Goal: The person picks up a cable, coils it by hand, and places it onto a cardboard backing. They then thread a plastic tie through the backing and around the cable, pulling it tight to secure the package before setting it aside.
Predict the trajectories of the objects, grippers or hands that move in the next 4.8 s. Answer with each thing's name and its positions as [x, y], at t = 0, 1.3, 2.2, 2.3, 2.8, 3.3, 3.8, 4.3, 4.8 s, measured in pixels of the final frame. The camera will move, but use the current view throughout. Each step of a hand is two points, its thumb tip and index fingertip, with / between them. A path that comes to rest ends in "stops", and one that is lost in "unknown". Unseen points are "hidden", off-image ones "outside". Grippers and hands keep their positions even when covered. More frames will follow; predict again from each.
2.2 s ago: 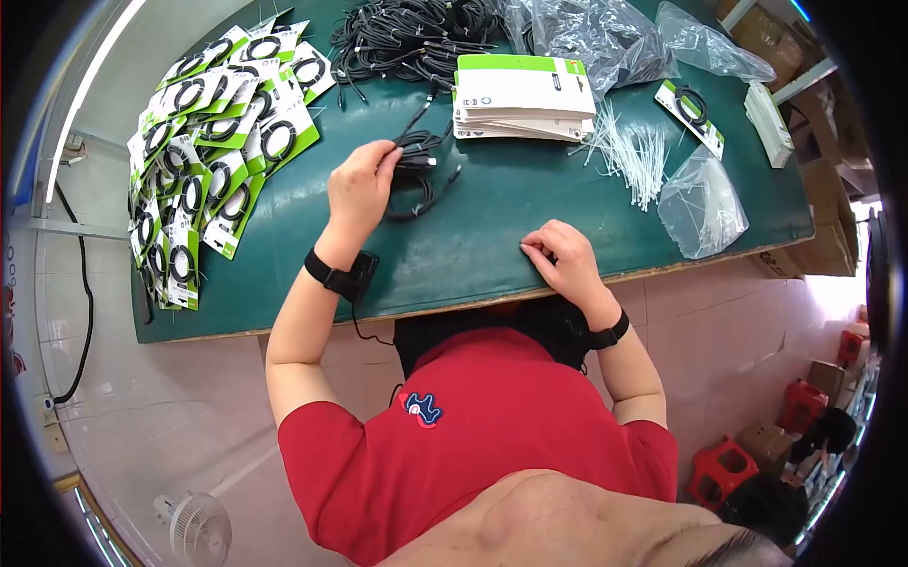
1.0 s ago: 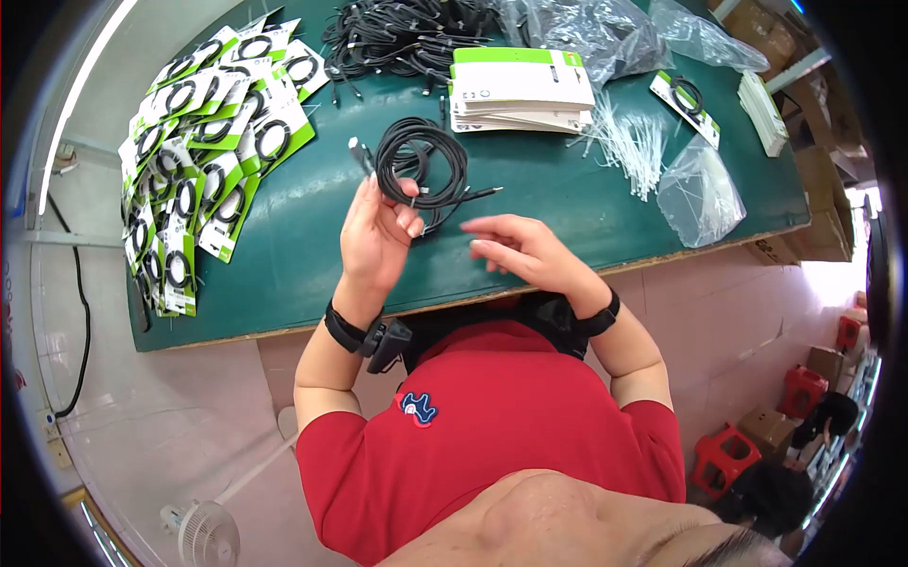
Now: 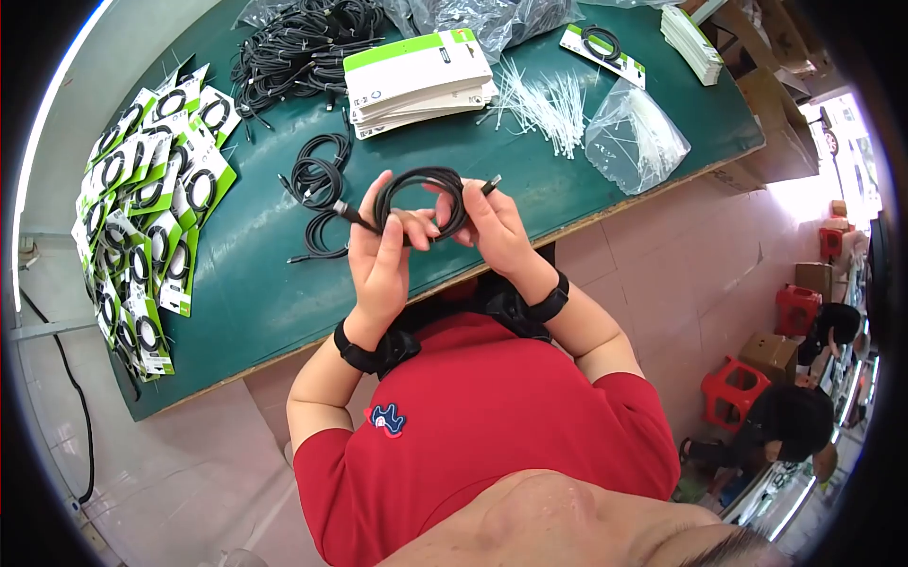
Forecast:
coiled black cable: [421, 206] [421, 189] [417, 240] [419, 238] [418, 202] [430, 213] [431, 218] [414, 209] [404, 200]
left hand: [394, 220]/[406, 192] [376, 164]/[403, 154] [395, 183]/[431, 185] [402, 187]/[435, 186] [405, 190]/[400, 164] [424, 206]/[421, 181] [417, 205]/[417, 177] [402, 194]/[408, 173] [382, 187]/[397, 192]
right hand: [464, 194]/[426, 195] [446, 139]/[419, 148] [424, 203]/[435, 229] [427, 202]/[438, 229] [421, 191]/[422, 166] [439, 187]/[433, 163] [432, 200]/[434, 196] [417, 187]/[408, 195] [449, 151]/[417, 186]

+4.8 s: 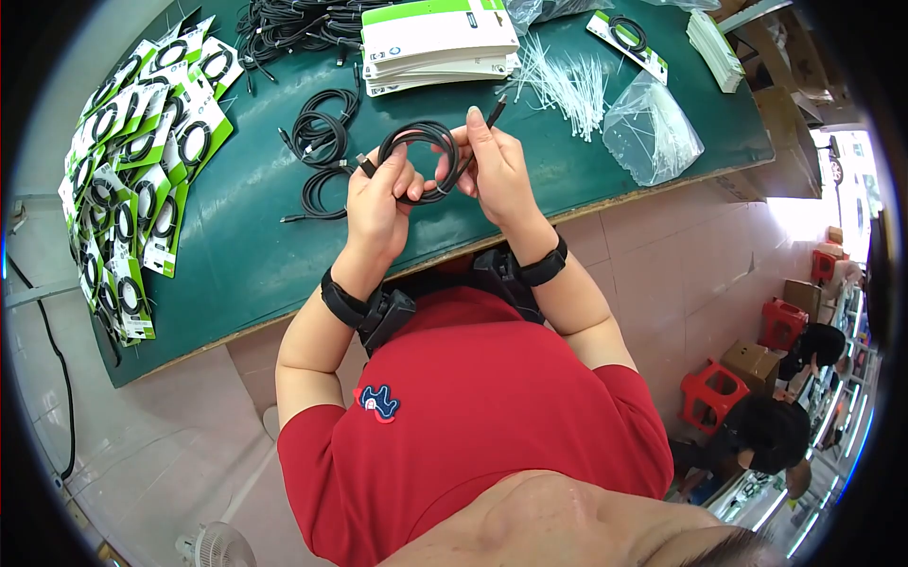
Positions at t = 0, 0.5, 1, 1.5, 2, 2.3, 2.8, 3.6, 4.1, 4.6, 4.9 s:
coiled black cable: [418, 162] [429, 185] [443, 184] [447, 188] [451, 193] [441, 187] [440, 193] [427, 204] [428, 219] [492, 154] [486, 153]
coiled black cable: [328, 193] [328, 193] [328, 193] [328, 193] [328, 193] [328, 193] [328, 193] [328, 193] [328, 193] [339, 185] [318, 156]
coiled black cable: [324, 128] [324, 128] [324, 128] [324, 128] [324, 128] [324, 128] [324, 128] [324, 128] [324, 128] [324, 128] [310, 111]
left hand: [395, 146]/[411, 152] [418, 161]/[427, 169] [403, 159]/[410, 197] [403, 151]/[410, 194] [411, 152]/[424, 199] [437, 165]/[443, 148] [438, 173]/[442, 155] [424, 160]/[436, 162] [433, 169]/[450, 175] [357, 193]/[357, 164] [340, 171]/[334, 137]
right hand: [474, 114]/[433, 148] [438, 148]/[434, 183] [460, 131]/[471, 179] [462, 136]/[479, 190] [456, 136]/[476, 190] [451, 125]/[468, 179] [449, 128]/[466, 185] [474, 223]/[451, 206] [472, 250]/[459, 240] [500, 197]/[497, 182] [495, 195]/[491, 181]

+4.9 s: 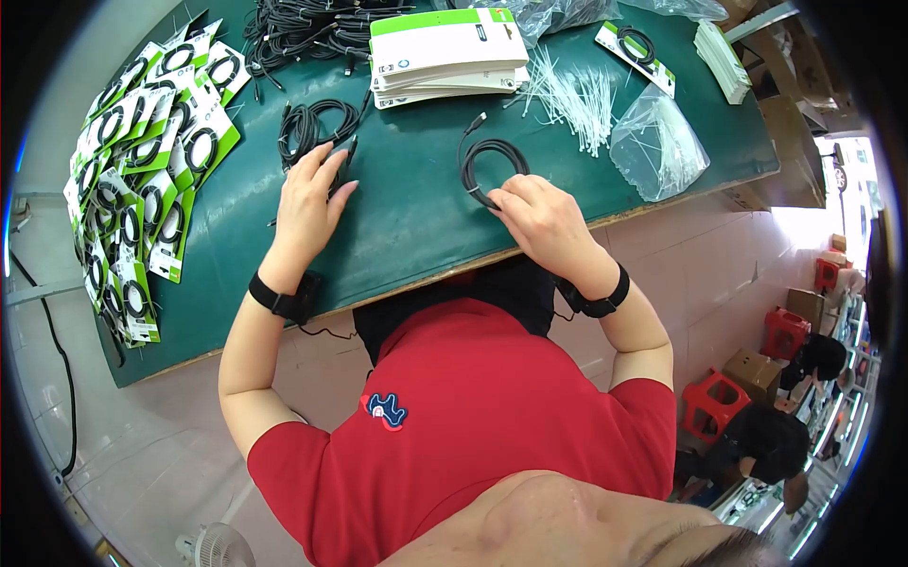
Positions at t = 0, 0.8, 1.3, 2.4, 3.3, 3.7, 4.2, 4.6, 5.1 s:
coiled black cable: [494, 172] [432, 201] [434, 208] [430, 200] [432, 193] [430, 191] [428, 191] [435, 188] [453, 200]
coiled black cable: [326, 170] [313, 188] stops
left hand: [348, 185]/[342, 151] [410, 181]/[416, 159] [422, 180]/[425, 168] [390, 177]/[407, 159] [395, 169]/[413, 153] [413, 167]/[425, 156] [401, 164]/[421, 152] [393, 148]/[433, 139] [430, 157]/[455, 149]
right hand: [502, 214]/[498, 200] [457, 190]/[461, 153] [452, 195]/[450, 168] [454, 156]/[458, 200] [475, 126]/[435, 169] [441, 157]/[428, 148] [451, 154]/[431, 141] [455, 154]/[438, 147] [454, 184]/[447, 161]

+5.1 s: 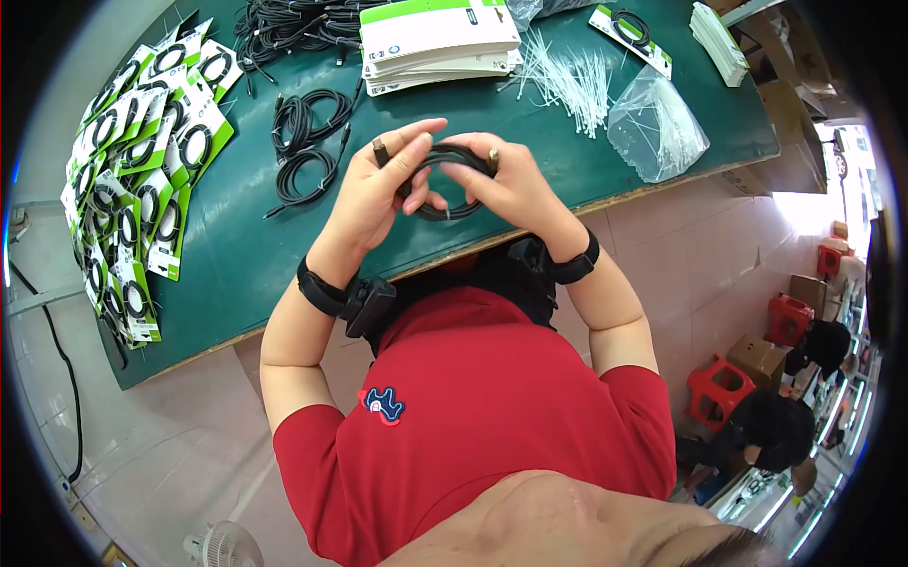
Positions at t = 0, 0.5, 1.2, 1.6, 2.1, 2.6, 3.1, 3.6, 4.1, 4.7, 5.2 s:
coiled black cable: [447, 181] [445, 172] [449, 183] [436, 183] [429, 178] [438, 191] [477, 171] [583, 115] [515, 112] [435, 204] [440, 202]
green and white backing card: [438, 27] [438, 27] [438, 27] [438, 27] [438, 27] [438, 27] [438, 27] [443, 24] [453, 187] [441, 209] [445, 206]
left hand: [421, 138]/[448, 131] [434, 151]/[444, 131] [432, 157]/[445, 136] [421, 167]/[424, 143] [398, 152]/[414, 137] [429, 153]/[445, 153] [484, 125]/[493, 120] [417, 52]/[434, 25] [429, 224]/[441, 205] [435, 253]/[439, 243] [435, 251]/[448, 235]
right hand: [447, 165]/[440, 143] [450, 152]/[443, 141] [447, 162]/[449, 175] [439, 153]/[444, 175] [462, 139]/[446, 151] [485, 222]/[464, 206] [508, 216]/[492, 203] [581, 154]/[583, 137] [525, 159]/[525, 141] [469, 233]/[458, 220] [467, 233]/[459, 224]

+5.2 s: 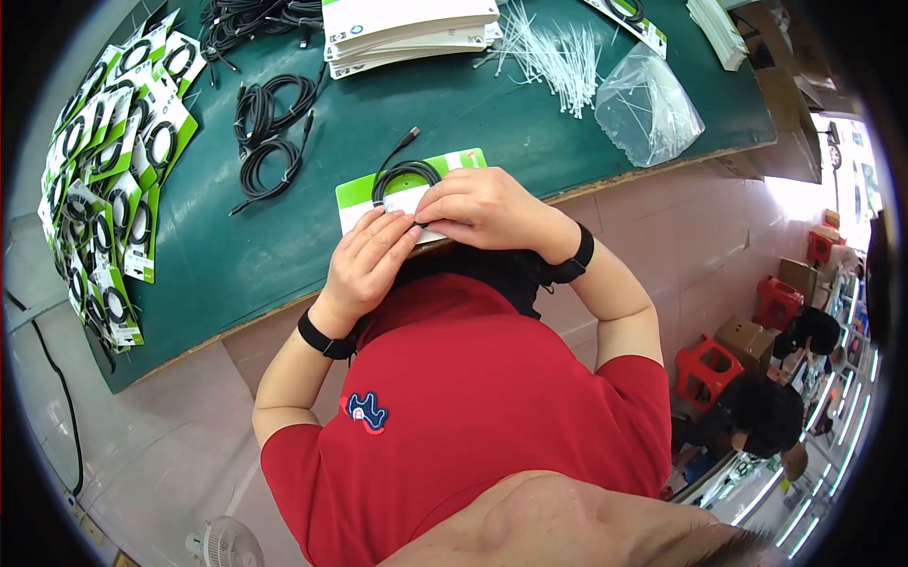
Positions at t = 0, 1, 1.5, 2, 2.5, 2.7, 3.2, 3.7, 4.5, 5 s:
coiled black cable: [407, 193] [405, 194] [407, 195] [400, 195] [392, 158] hidden hidden hidden hidden hidden
green and white backing card: [413, 197] [423, 201] [423, 200] [417, 199] [392, 170] [400, 182] [414, 230] [411, 234] [423, 251] [436, 282]
white plastic zip tie: hidden [558, 44] [499, 114] [453, 102] [463, 146] [456, 140] [434, 185] [414, 228] [423, 209] [429, 197]
left hand: [404, 246]/[417, 229] [400, 242]/[415, 228] [402, 242]/[417, 228] [397, 236]/[409, 220] [386, 179]/[391, 159] [388, 161]/[387, 143] [396, 193]/[398, 179] [391, 197]/[398, 185] [399, 217]/[406, 207] [411, 247]/[415, 235]
right hand: [438, 226]/[428, 217] [566, 32]/[561, 32] [524, 84]/[517, 71] [478, 140]/[476, 133] [450, 160]/[457, 155] [427, 143]/[430, 134] [415, 174]/[420, 166] [406, 201]/[405, 195] [416, 237]/[407, 230] [426, 234]/[435, 227]

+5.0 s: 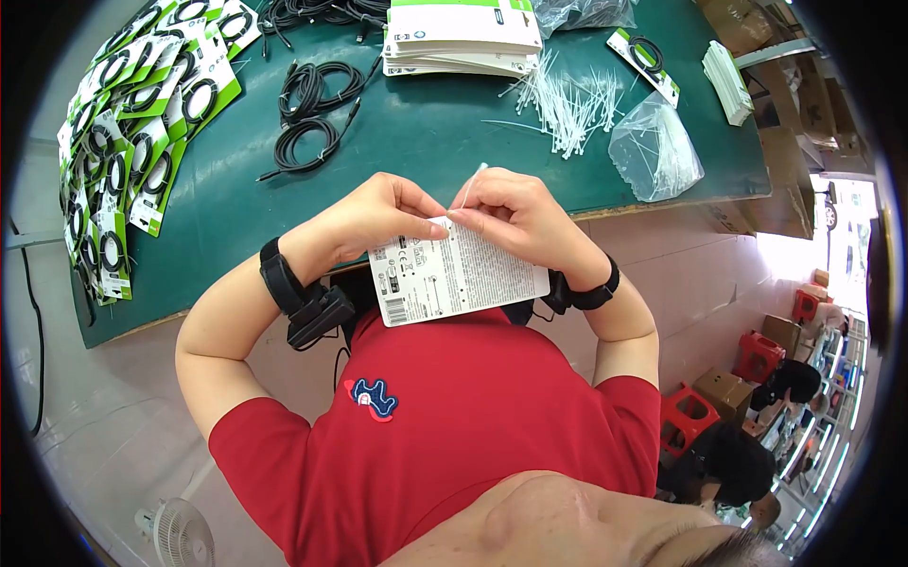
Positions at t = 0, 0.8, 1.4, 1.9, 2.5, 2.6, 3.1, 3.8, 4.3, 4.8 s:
coiled black cable: hidden hidden hidden hidden hidden hidden hidden hidden [460, 255] [441, 248]
green and white backing card: [458, 269] [461, 274] [466, 276] [464, 274] [463, 274] [463, 274] [466, 273] [469, 277] [484, 288] [457, 276]
white plastic zip tie: [468, 187] [453, 201] [459, 223] [461, 209] [441, 226] [448, 226] hidden hidden [480, 258] hidden
right hand: [460, 219]/[469, 215] [461, 223]/[460, 208] [466, 236]/[460, 220] [466, 222]/[458, 203] [464, 236]/[460, 225] [466, 238]/[462, 227] [478, 243]/[473, 233] [490, 248]/[480, 241] [503, 245]/[492, 234] [463, 268]/[465, 262]

